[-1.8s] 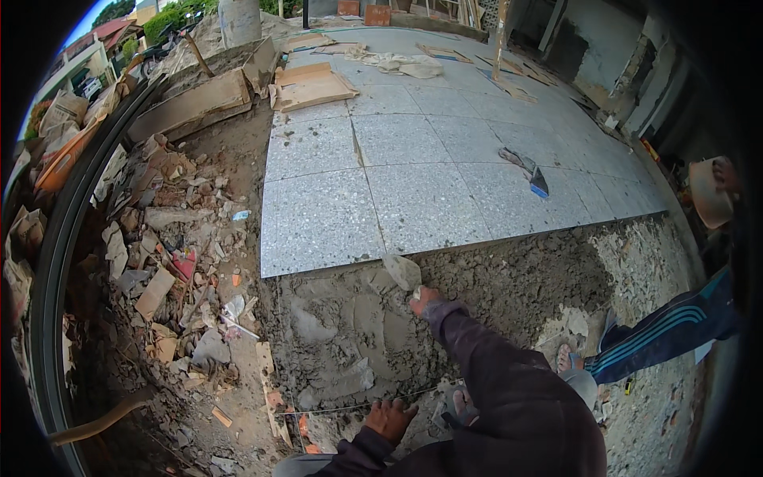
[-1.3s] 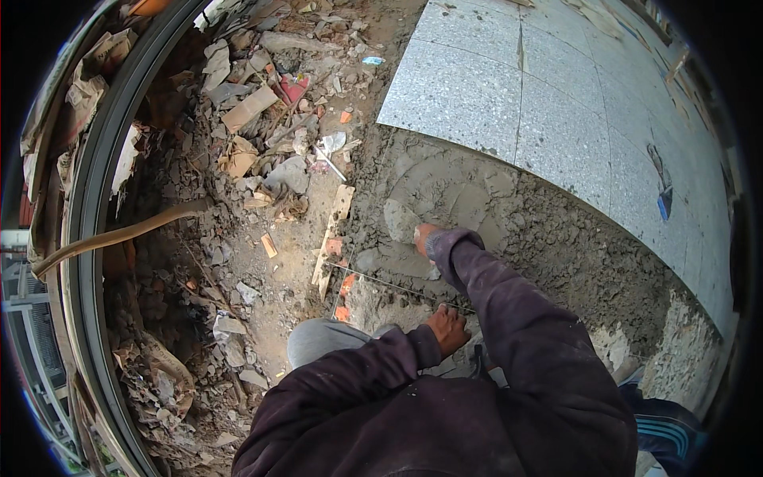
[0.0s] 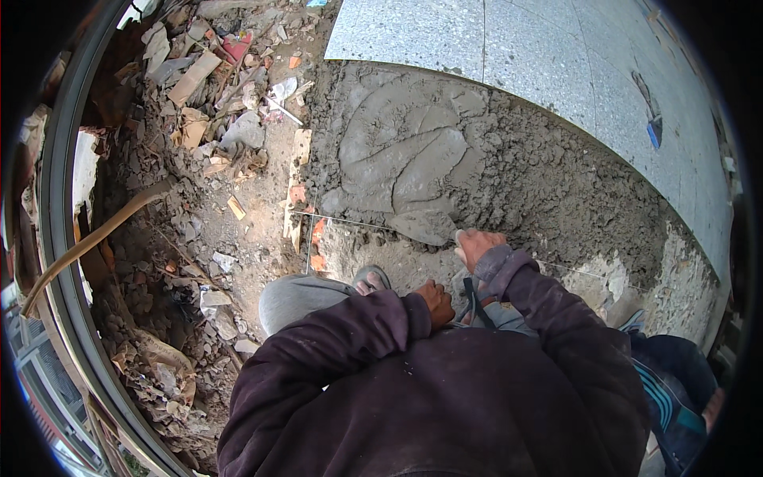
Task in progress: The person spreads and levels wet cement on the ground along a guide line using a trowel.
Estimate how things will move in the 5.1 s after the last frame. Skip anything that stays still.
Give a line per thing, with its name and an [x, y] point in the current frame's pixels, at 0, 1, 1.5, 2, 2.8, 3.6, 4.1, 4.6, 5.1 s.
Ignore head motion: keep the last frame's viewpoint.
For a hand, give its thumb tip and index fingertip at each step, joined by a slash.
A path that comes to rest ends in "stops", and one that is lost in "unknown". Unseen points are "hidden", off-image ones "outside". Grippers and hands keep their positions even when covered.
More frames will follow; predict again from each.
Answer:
wooden-handled metal trowel: [432, 229] [632, 248] [616, 225] [579, 231] [540, 133] [471, 197] [475, 107] [470, 197] [483, 196]
left hand: [440, 318]/[440, 316] [359, 255]/[360, 245] [233, 292]/[226, 277] [316, 225]/[318, 223] [324, 208]/[327, 196] [350, 207]/[361, 198] [343, 203]/[356, 194] [347, 201]/[361, 188] [340, 204]/[355, 190]
right hand: [463, 251]/[465, 240] [621, 264]/[628, 267] [599, 240]/[609, 242] [567, 250]/[579, 244] [550, 172]/[548, 168] [506, 216]/[511, 206] [496, 126]/[505, 122] [485, 221]/[496, 215] [501, 220]/[505, 214]

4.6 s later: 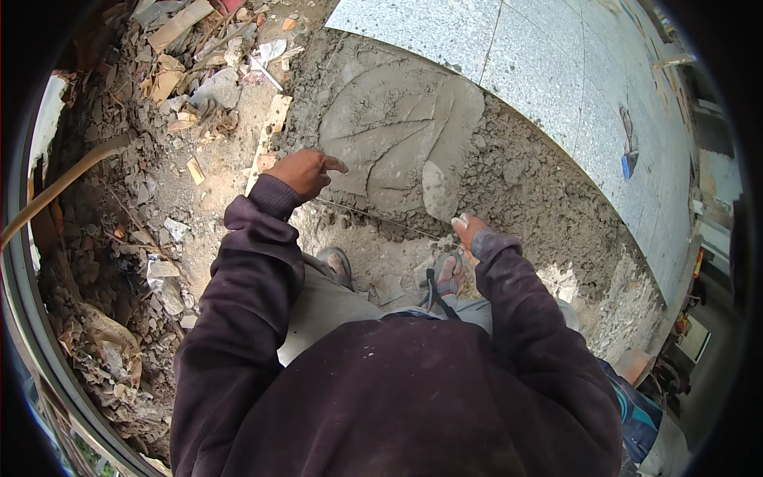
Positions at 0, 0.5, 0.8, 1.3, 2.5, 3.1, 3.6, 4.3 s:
wooden-handled metal trowel: [441, 194] [455, 196] [381, 200] [481, 195] [367, 92] [559, 233] [587, 270] [549, 231]
left hand: [325, 182]/[341, 170] [318, 184]/[335, 172] [321, 188]/[338, 177] [328, 185]/[344, 174] [333, 188]/[350, 178] [255, 138]/[252, 134] [180, 183]/[179, 168] [333, 222]/[334, 216]
right hand: [453, 221]/[462, 215] [470, 222]/[473, 216] [401, 221]/[405, 219] [493, 222]/[496, 214] [378, 117]/[387, 111] [553, 265]/[561, 258] [574, 277]/[579, 278] [546, 247]/[552, 239]

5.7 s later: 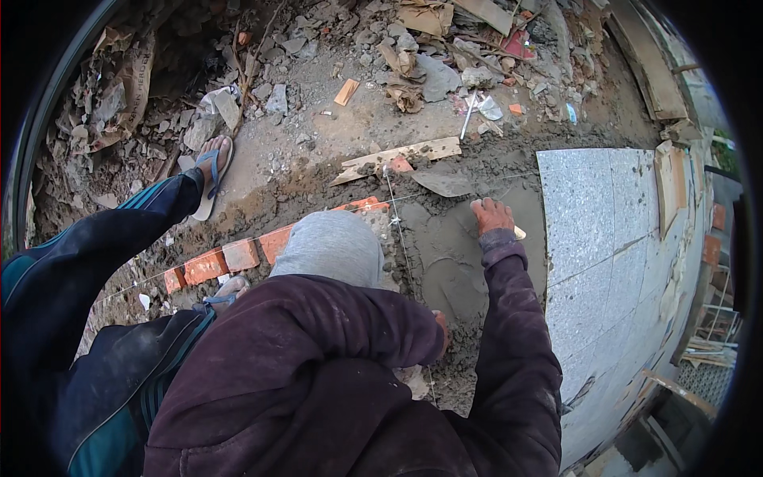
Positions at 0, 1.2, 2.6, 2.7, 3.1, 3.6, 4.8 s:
wooden-handled metal trowel: [452, 186] [490, 373] [531, 210] [528, 217] [525, 347] [470, 445] [469, 400]
left hand: [418, 350]/[422, 345] [385, 323]/[385, 321] [334, 336]/[346, 323] [339, 335]/[352, 324] [351, 303]/[364, 296] [393, 179]/[405, 174] [391, 219]/[404, 211]
right hand: [483, 219]/[477, 209] [480, 400]/[481, 397] [522, 237]/[526, 232] [523, 245]/[526, 239] [500, 363]/[509, 360] [455, 440]/[453, 445] [459, 406]/[461, 401]

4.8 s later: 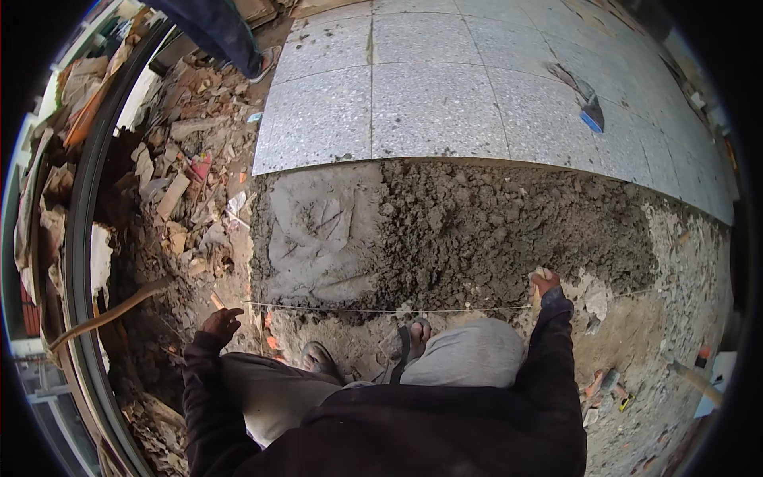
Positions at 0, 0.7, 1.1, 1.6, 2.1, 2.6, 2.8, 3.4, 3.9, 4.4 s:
wooden-handled metal trowel: [533, 256] [385, 202] [359, 164] [399, 190] [337, 217] [293, 203] [300, 186] [381, 222] [373, 201] [293, 175]
left hand: [238, 324]/[240, 313] [257, 338]/[258, 323] [261, 343]/[260, 341] [280, 339]/[280, 322] [265, 334]/[270, 317] [268, 343]/[274, 327] [267, 340]/[277, 326] [284, 345]/[290, 323] [304, 348]/[310, 340] [279, 387]/[287, 370]
right hand: [533, 273]/[534, 266] [412, 220]/[414, 217] [381, 191]/[384, 187] [405, 212]/[416, 206] [336, 210]/[339, 220] [293, 208]/[301, 213] [315, 203]/[322, 197] [394, 237]/[401, 241] [378, 230]/[376, 232] [316, 191]/[315, 179]

